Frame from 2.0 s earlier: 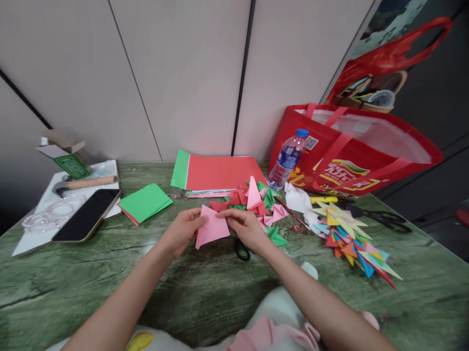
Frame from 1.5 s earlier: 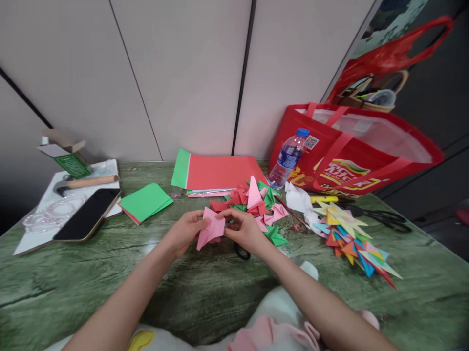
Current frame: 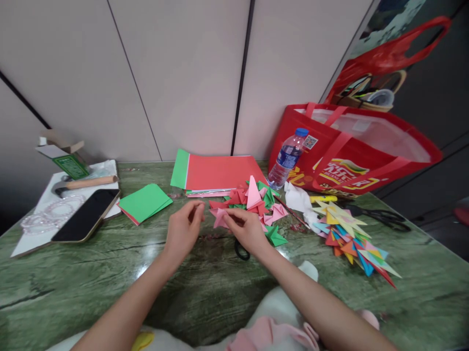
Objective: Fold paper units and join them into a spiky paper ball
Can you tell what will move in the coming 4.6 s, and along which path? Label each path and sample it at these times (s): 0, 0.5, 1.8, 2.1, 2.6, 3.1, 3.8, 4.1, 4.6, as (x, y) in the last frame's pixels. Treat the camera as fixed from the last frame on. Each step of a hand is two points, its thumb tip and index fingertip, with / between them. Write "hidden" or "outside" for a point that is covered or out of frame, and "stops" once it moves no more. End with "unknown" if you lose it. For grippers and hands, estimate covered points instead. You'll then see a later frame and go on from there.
left hand: (207, 208)/(208, 205) (216, 218)/(216, 209) (215, 219)/(223, 215) (215, 220)/(224, 215) (214, 220)/(223, 214) (212, 217)/(207, 197) (215, 218)/(216, 222) (215, 217)/(217, 218) (217, 220)/(216, 212)
right hand: (223, 217)/(217, 215) (219, 221)/(213, 214) (220, 222)/(222, 208) (217, 223)/(225, 210) (222, 214)/(223, 214) (221, 218)/(225, 210) (214, 228)/(218, 217) (214, 228)/(218, 216) (216, 226)/(221, 214)

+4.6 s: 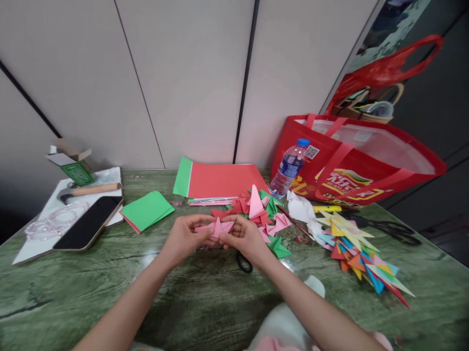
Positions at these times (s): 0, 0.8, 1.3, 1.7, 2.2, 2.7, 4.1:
pink folded paper unit: (218, 229) (218, 232) (223, 236) (219, 228) (221, 230) (224, 233) (198, 217)
pile of red, pink and green paper units: (257, 216) (257, 216) (257, 216) (257, 216) (257, 216) (257, 216) (248, 221)
left hand: (220, 230)/(219, 221) (222, 236)/(221, 235) (223, 232)/(219, 237) (223, 236)/(219, 235) (220, 236)/(218, 239) (225, 244)/(217, 252) (210, 222)/(206, 221)
right hand: (218, 236)/(223, 223) (216, 241)/(222, 232) (216, 244)/(219, 241) (220, 234)/(228, 233) (220, 232)/(223, 232) (218, 231)/(226, 239) (250, 228)/(258, 202)

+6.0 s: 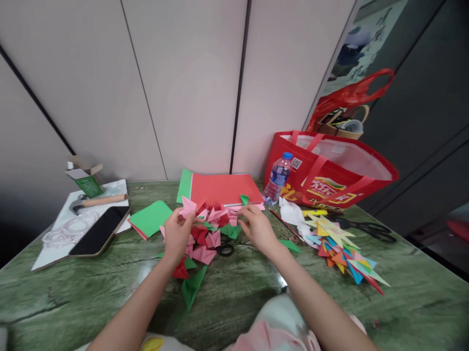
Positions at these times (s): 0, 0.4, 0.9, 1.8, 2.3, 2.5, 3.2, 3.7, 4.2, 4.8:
pink folded paper unit: (188, 208) (175, 204) (164, 212) (182, 250) (188, 237) (183, 212) (188, 212) (194, 216) (202, 220) (209, 224)
green folded paper unit: (290, 246) (290, 246) (276, 248) (254, 252) (231, 247) (231, 247) (231, 247) (231, 247) (231, 247) (240, 228)
small black-handled scissors: (225, 249) (221, 254) (240, 218) (265, 222) stops
pile of red, pink and green paper units: (202, 240) (202, 240) (202, 240) (202, 240) (202, 240) (202, 240) (205, 229) (212, 230) (216, 226) (216, 226)
small green folded paper piece: (245, 200) (245, 200) (245, 200) (245, 200) (241, 201) (240, 201) (234, 202) stops
left hand: (197, 211)/(194, 212) (183, 208)/(182, 208) (159, 224)/(155, 225) (177, 256)/(171, 247) (190, 245)/(193, 250) (191, 218)/(191, 222) (196, 215)/(200, 211) (203, 215)/(205, 215) (211, 219)/(209, 219) (217, 223)/(214, 224)
right hand: (238, 225)/(232, 218) (228, 260)/(222, 250) (246, 225)/(237, 214) (248, 243)/(253, 240) (242, 206)/(240, 198) (224, 217)/(220, 219) (219, 239)/(206, 234) (232, 222)/(225, 220) (241, 239)/(237, 234) (239, 234)/(237, 227)

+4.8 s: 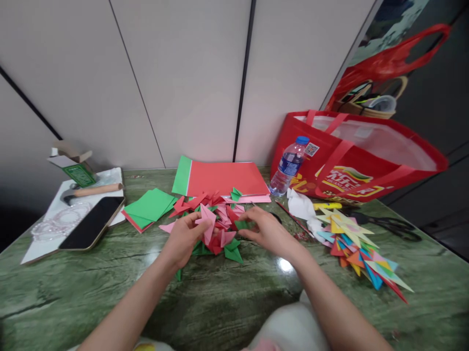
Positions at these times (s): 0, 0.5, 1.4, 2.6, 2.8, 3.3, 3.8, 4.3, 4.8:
pink folded paper unit: (207, 221) (213, 225) (200, 214) (210, 223) (212, 224) (214, 227) (214, 228) (216, 229) (217, 233)
green folded paper unit: (243, 226) (234, 205) (228, 219) (229, 217) (228, 217) stops
left hand: (216, 221)/(213, 221) (221, 223)/(221, 221) (208, 213)/(207, 210) (218, 223)/(214, 221) (219, 225)/(215, 223) (221, 226)/(214, 226) (220, 225)/(216, 226) (221, 225)/(212, 228) (221, 227)/(215, 215)
right hand: (241, 231)/(239, 223) (239, 213)/(242, 206) (229, 225)/(229, 217) (232, 220)/(234, 217) (231, 221)/(234, 217) (230, 222)/(230, 216) (231, 223)/(228, 219) (229, 224)/(225, 217) (228, 224)/(227, 213)

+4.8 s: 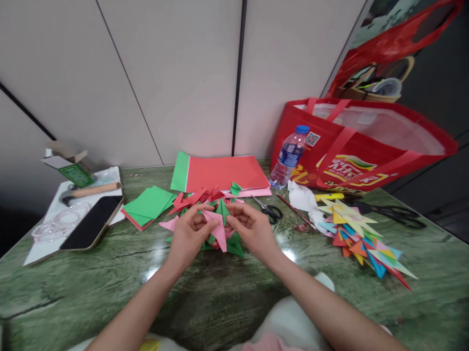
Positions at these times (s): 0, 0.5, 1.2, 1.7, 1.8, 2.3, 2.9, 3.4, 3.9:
left hand: (220, 222)/(214, 211) (221, 222)/(216, 211) (221, 222)/(215, 212) (221, 222)/(214, 212) (221, 222)/(213, 214) (218, 219)/(209, 223) (212, 213)/(208, 219) (211, 217)/(209, 219) (213, 224)/(207, 226)
right hand: (227, 218)/(225, 208) (228, 217)/(226, 206) (228, 218)/(225, 209) (225, 223)/(224, 209) (225, 224)/(224, 211) (219, 229)/(218, 214) (225, 222)/(224, 218) (225, 222)/(222, 220) (225, 222)/(221, 224)

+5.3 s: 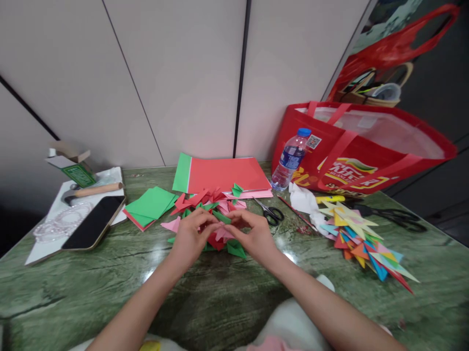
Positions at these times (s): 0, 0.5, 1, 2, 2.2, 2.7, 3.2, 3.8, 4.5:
right hand: (225, 227)/(225, 220) (226, 225)/(226, 214) (227, 223)/(227, 212) (232, 216)/(231, 209) (232, 216)/(231, 210) (231, 216)/(231, 211) (231, 218)/(231, 213) (226, 226)/(230, 216) (221, 230)/(228, 228)

